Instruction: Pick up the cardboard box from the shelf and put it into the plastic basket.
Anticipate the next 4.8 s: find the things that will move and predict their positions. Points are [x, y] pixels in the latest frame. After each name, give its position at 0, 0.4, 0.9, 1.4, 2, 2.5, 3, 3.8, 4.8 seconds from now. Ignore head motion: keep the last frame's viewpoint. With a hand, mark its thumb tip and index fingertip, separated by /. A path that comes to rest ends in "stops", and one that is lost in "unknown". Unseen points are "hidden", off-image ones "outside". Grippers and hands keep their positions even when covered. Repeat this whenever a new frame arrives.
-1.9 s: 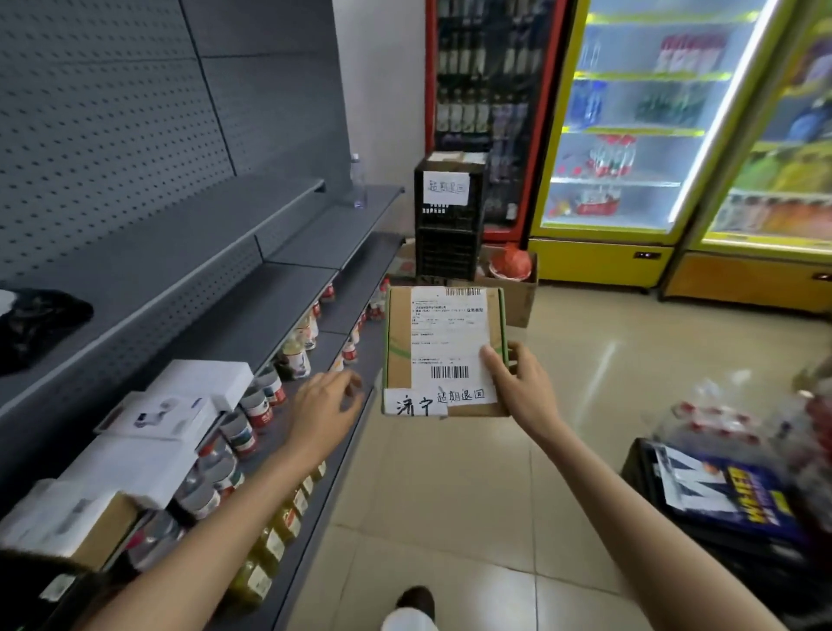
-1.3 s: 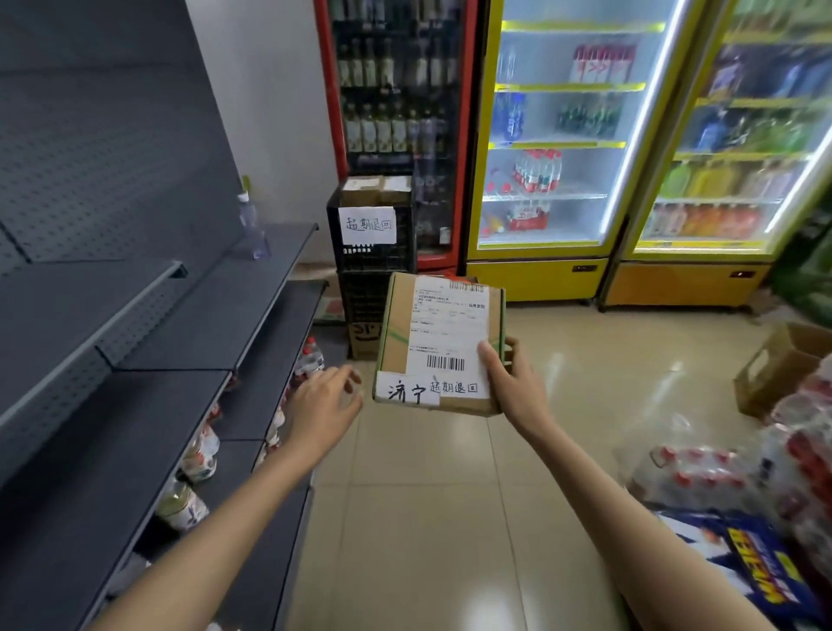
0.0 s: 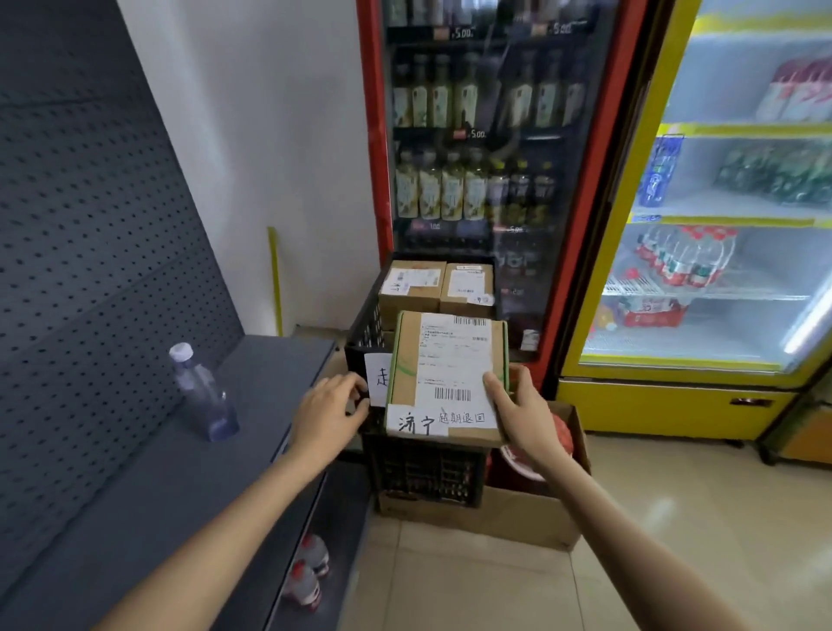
small cardboard box with green edges: [447, 376] [426, 316] [415, 322] [404, 352] [401, 376] [401, 375] [401, 375] [401, 375] hidden
left hand: [364, 404]/[363, 396] [374, 328]/[373, 322] [373, 309]/[373, 303] [377, 305]/[380, 299] [376, 303]/[380, 298] [377, 303]/[381, 298] [376, 297]/[378, 291] [322, 323]/[321, 325] outside
right hand: [486, 373]/[496, 372] [452, 308]/[463, 312] [435, 309]/[446, 316] [419, 337]/[434, 346] [415, 366]/[435, 370] [413, 331]/[422, 327] [404, 286]/[407, 279] [353, 300]/[344, 294] outside

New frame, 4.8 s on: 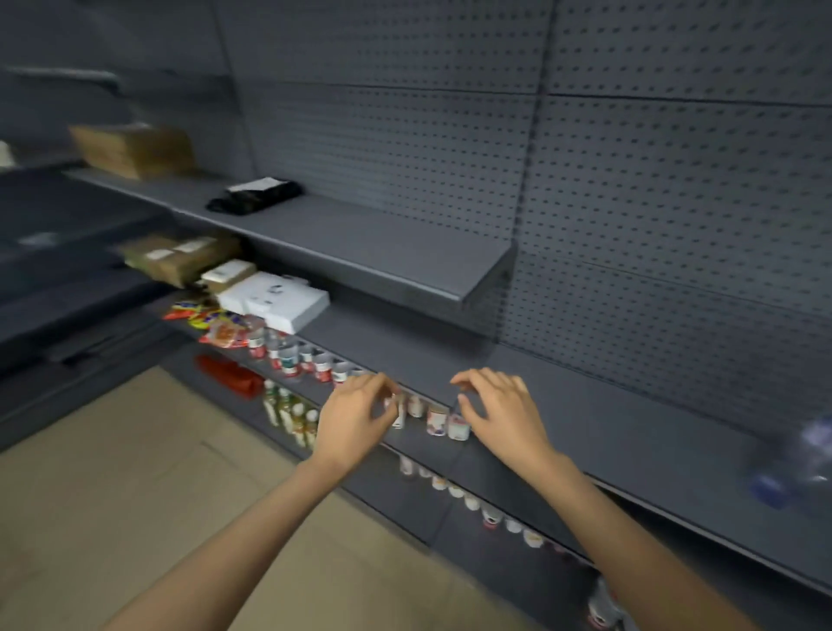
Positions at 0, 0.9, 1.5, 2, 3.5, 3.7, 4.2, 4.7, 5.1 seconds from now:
small cardboard box with green edges: [140, 251] [140, 251] [140, 251] [140, 251] [140, 251] [140, 251] [146, 245] [144, 244] [137, 233]
left hand: [394, 402]/[392, 399] outside outside outside [129, 242]/[135, 240] [126, 241]/[133, 239] [123, 242]/[135, 237] [126, 245]/[138, 241] [127, 237]/[138, 232]
right hand: [461, 394]/[454, 381] [20, 335]/[10, 328] outside outside [138, 259]/[145, 253] [132, 248]/[141, 251] [133, 244]/[154, 249] [130, 241]/[155, 254] [123, 228]/[145, 229]

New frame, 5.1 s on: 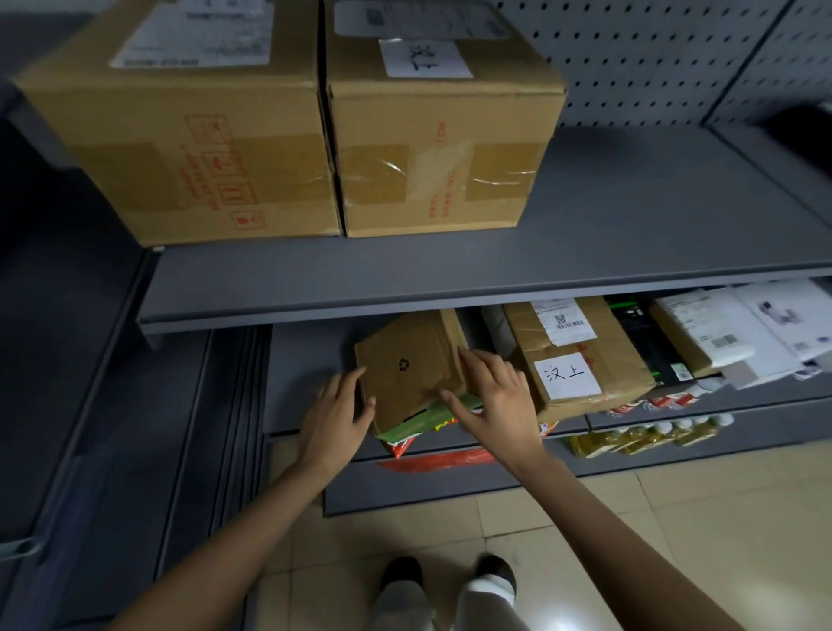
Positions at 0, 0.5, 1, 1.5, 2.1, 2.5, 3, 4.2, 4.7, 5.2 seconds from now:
small cardboard box with green edges: [413, 372] [389, 376] [324, 384] [345, 381] [363, 387] [367, 388] [370, 390] [386, 400] [469, 394] [771, 457]
left hand: [375, 396]/[364, 366] [381, 359]/[383, 351] [281, 398]/[279, 375] [274, 400]/[279, 378] [336, 445]/[335, 420] [316, 435]/[316, 401] [310, 407]/[301, 406] [305, 421]/[309, 416] [365, 418]/[375, 387] [686, 453]/[669, 435]
right hand: [444, 388]/[465, 352] [422, 388]/[426, 358] [371, 411]/[367, 389] [378, 436]/[370, 411] [411, 359]/[412, 343] [426, 383]/[431, 370] [424, 395]/[429, 386] [417, 387]/[429, 398] [529, 389]/[529, 396] outside

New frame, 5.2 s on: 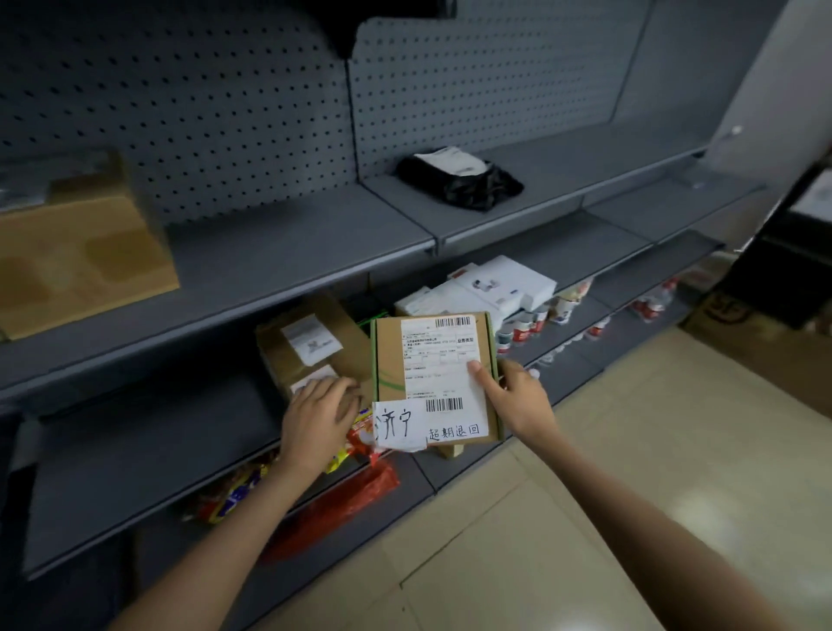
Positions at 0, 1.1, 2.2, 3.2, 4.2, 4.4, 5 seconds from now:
small cardboard box with green edges: [435, 380] outside outside outside outside stops
left hand: [354, 400]/[351, 393] [733, 285]/[742, 275] outside outside [826, 158]/[831, 155] [827, 159]/outside outside
right hand: [472, 361]/[480, 370] outside outside outside outside outside outside

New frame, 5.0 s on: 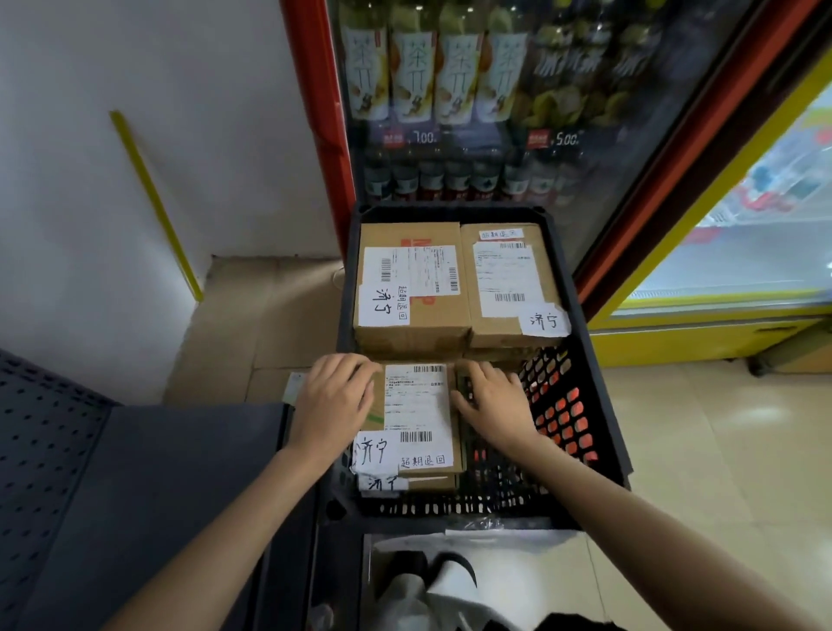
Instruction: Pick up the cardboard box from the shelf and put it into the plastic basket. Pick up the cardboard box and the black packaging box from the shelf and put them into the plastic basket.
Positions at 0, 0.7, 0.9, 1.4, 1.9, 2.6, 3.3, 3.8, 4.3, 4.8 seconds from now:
left hand: [368, 379]/[375, 370] [363, 311]/[364, 301] [370, 308]/[369, 297] [328, 421]/[323, 409] outside unknown
right hand: [453, 390]/[459, 365] [443, 295]/[434, 276] [445, 290]/[432, 276] [394, 359]/[372, 352] outside unknown

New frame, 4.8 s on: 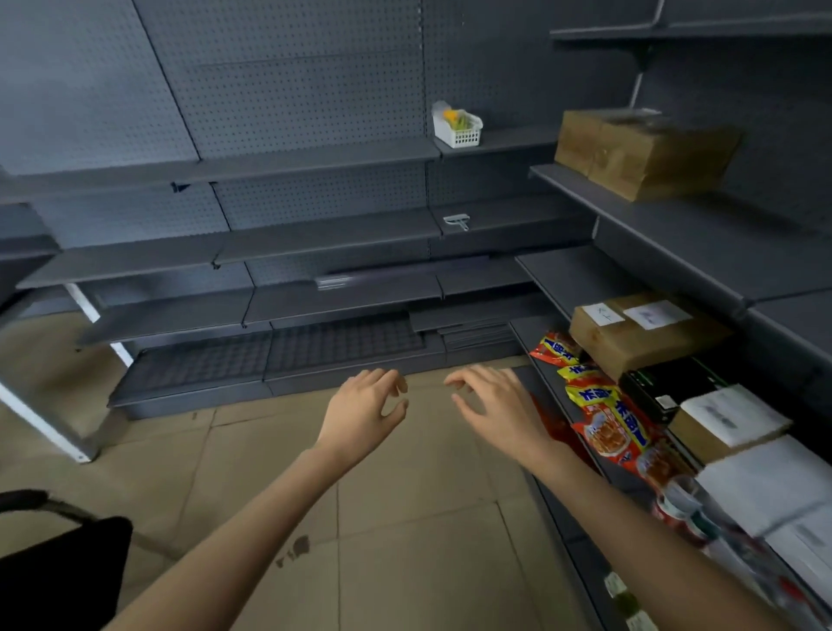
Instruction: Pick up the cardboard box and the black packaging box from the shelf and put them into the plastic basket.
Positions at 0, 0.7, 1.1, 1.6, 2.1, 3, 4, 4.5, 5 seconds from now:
long brown cardboard box with two white labels: [647, 332] [647, 332] [647, 332] [647, 332] [622, 323] [599, 319] [566, 274] stops
black packaging box with green stripes: [672, 385] [672, 385] [672, 385] [672, 385] [672, 385] [672, 385] [672, 385] [672, 385] [649, 356]
left hand: [404, 402]/[399, 393] [506, 288]/[507, 281] [562, 288]/[563, 285] [589, 304]/[608, 301] [571, 300]/[589, 296] [547, 301]/[563, 286] [574, 298]/[588, 299] [639, 366]/[666, 364] [608, 357]/[628, 352]
right hand: [455, 395]/[448, 384] [533, 287]/[531, 288] [582, 301]/[580, 299] [592, 318]/[614, 325] [574, 319]/[596, 311] [557, 326]/[605, 335] [596, 325]/[617, 334] [640, 401]/[669, 403] [618, 385]/[638, 377]

